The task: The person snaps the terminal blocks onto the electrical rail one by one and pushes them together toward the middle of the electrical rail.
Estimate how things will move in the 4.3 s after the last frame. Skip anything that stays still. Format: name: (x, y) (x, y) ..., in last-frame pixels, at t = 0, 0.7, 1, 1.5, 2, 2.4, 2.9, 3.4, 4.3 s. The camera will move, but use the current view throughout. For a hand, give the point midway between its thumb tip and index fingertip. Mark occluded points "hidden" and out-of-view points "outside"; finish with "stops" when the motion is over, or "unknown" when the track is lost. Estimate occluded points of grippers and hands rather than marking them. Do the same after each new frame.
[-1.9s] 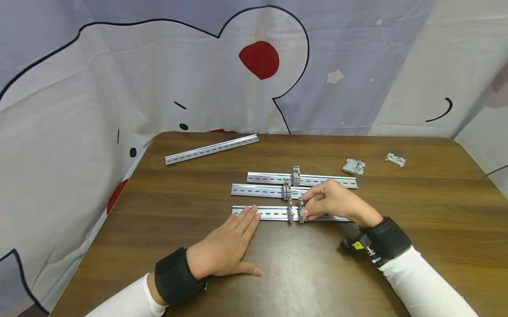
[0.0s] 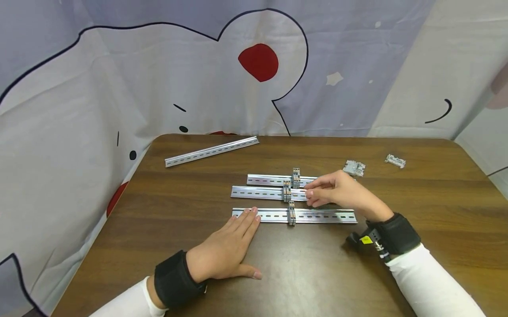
grey terminal block: (395, 161) (395, 161) (395, 161) (402, 184) (398, 187) (396, 191) (393, 197) (374, 206) (355, 215)
right hand: (304, 192) (373, 169) (374, 173) (395, 183) (395, 186) (391, 187) (385, 191) (366, 199) (350, 206)

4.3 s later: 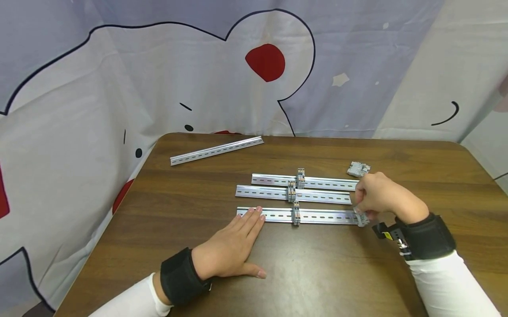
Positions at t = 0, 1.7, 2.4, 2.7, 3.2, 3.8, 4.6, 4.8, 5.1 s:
grey terminal block: (360, 217) (358, 215) (356, 216) (355, 215) (354, 216) (354, 216) (342, 216) (335, 216) (325, 215)
right hand: (354, 207) (349, 213) (356, 206) (358, 207) (348, 208) (351, 209) (339, 210) (332, 210) (322, 209)

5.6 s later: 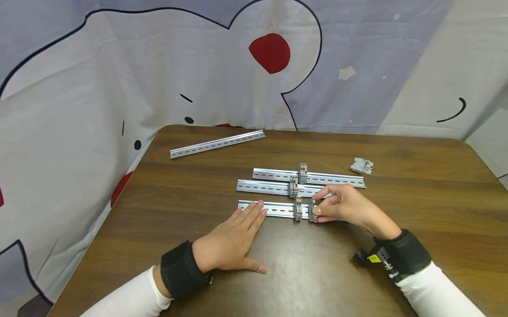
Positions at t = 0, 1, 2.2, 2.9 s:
grey terminal block: (313, 210) (302, 209) (309, 208) (309, 210)
right hand: (311, 204) (301, 205) (304, 205) unknown

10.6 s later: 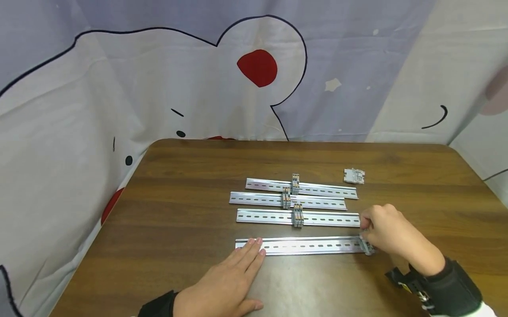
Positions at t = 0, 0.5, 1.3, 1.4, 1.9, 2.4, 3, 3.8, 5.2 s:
grey terminal block: (366, 244) (366, 243) (343, 243) (337, 244) (307, 244) (297, 244) stops
right hand: (361, 231) (359, 233) (339, 235) (333, 235) (304, 236) (293, 238) (307, 229) (335, 160) (344, 171)

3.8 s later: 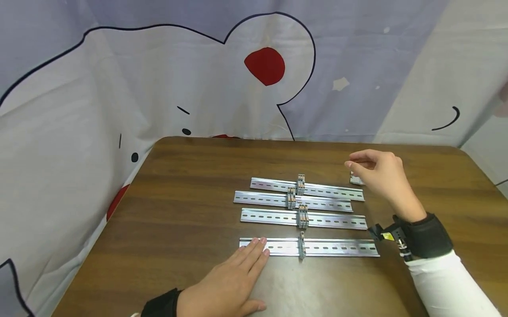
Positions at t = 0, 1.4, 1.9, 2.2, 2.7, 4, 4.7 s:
grey terminal block: (356, 178) (363, 178) (363, 179) (362, 179) (364, 181) (375, 251) (370, 248)
right hand: (342, 161) (350, 173) (353, 175) (360, 176) (363, 175) (366, 242) (362, 234)

